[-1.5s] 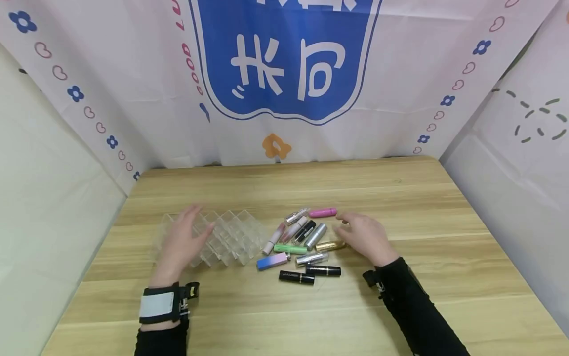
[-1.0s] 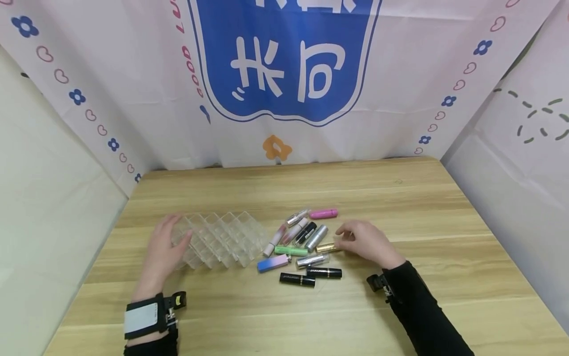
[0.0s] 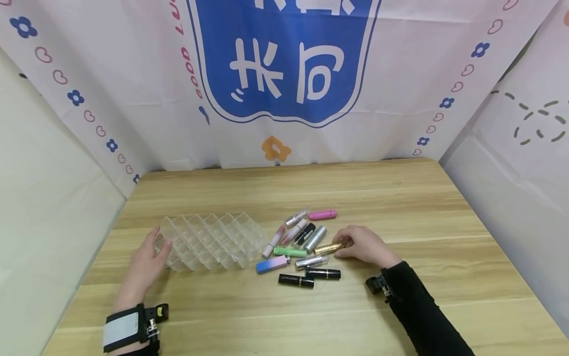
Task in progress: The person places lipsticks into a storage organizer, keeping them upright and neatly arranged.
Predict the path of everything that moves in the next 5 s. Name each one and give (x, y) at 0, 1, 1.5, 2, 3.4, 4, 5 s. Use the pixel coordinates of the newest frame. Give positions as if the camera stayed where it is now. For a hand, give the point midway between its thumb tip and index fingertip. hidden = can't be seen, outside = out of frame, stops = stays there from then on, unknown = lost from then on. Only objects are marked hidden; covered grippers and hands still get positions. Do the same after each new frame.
gold lipstick: (330, 248) (330, 245) (328, 236) (316, 228) (275, 223) (261, 221) (258, 228)
right hand: (326, 249) (327, 244) (322, 234) (307, 223) (264, 219) (251, 216) (245, 230)

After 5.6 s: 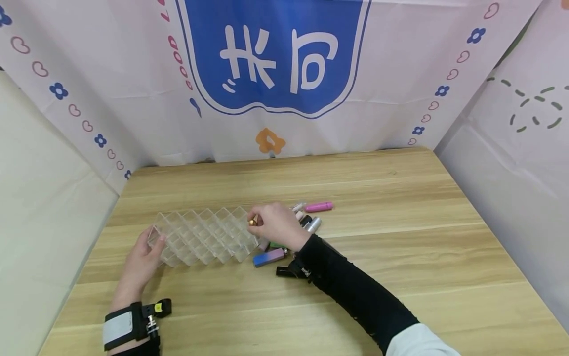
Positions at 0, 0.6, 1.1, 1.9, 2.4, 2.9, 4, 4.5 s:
right hand: (241, 227) (241, 227) (248, 222) (273, 214) (292, 207) (300, 208) (305, 210) (306, 211)

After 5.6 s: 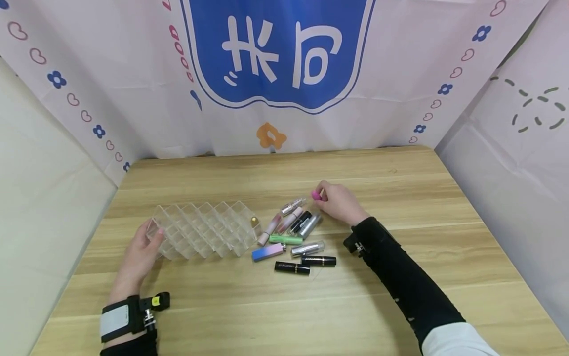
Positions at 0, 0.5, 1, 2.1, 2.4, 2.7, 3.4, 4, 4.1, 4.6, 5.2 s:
bright pink lipstick: (317, 197) (312, 198) (299, 200) (274, 208) (268, 211) (262, 213) (250, 218) (247, 219) stops
right hand: (307, 199) (301, 201) (289, 202) (264, 210) (259, 213) (252, 218) (239, 219) (238, 221) (237, 222) (234, 223) (234, 226)

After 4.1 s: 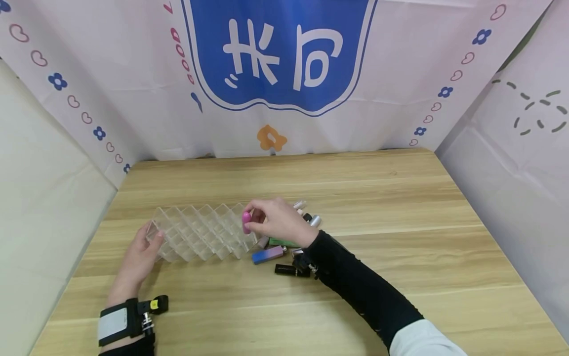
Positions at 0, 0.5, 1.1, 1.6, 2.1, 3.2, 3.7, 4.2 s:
right hand: (237, 224) (235, 225) (234, 229) (235, 231) (235, 232) (235, 233) (240, 227) (250, 230)

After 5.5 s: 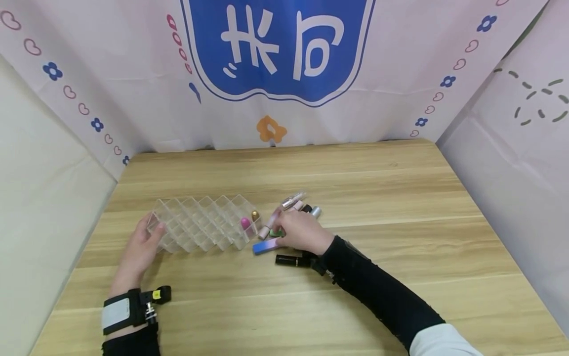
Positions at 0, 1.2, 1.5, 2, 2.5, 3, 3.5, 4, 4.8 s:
blue and pink gradient lipstick: (269, 245) (268, 245) (268, 245) (266, 245) (263, 243) (259, 239) (252, 232) (244, 227) (237, 224)
right hand: (267, 239) (271, 245) (270, 244) (266, 244) (259, 241) (251, 234) (243, 229) (234, 224) (226, 220)

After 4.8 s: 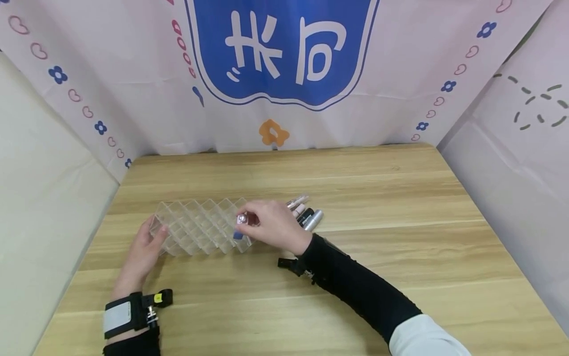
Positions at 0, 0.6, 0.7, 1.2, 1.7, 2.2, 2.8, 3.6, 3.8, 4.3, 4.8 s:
right hand: (229, 223) (227, 222) (228, 222) (224, 223) (224, 229) stops

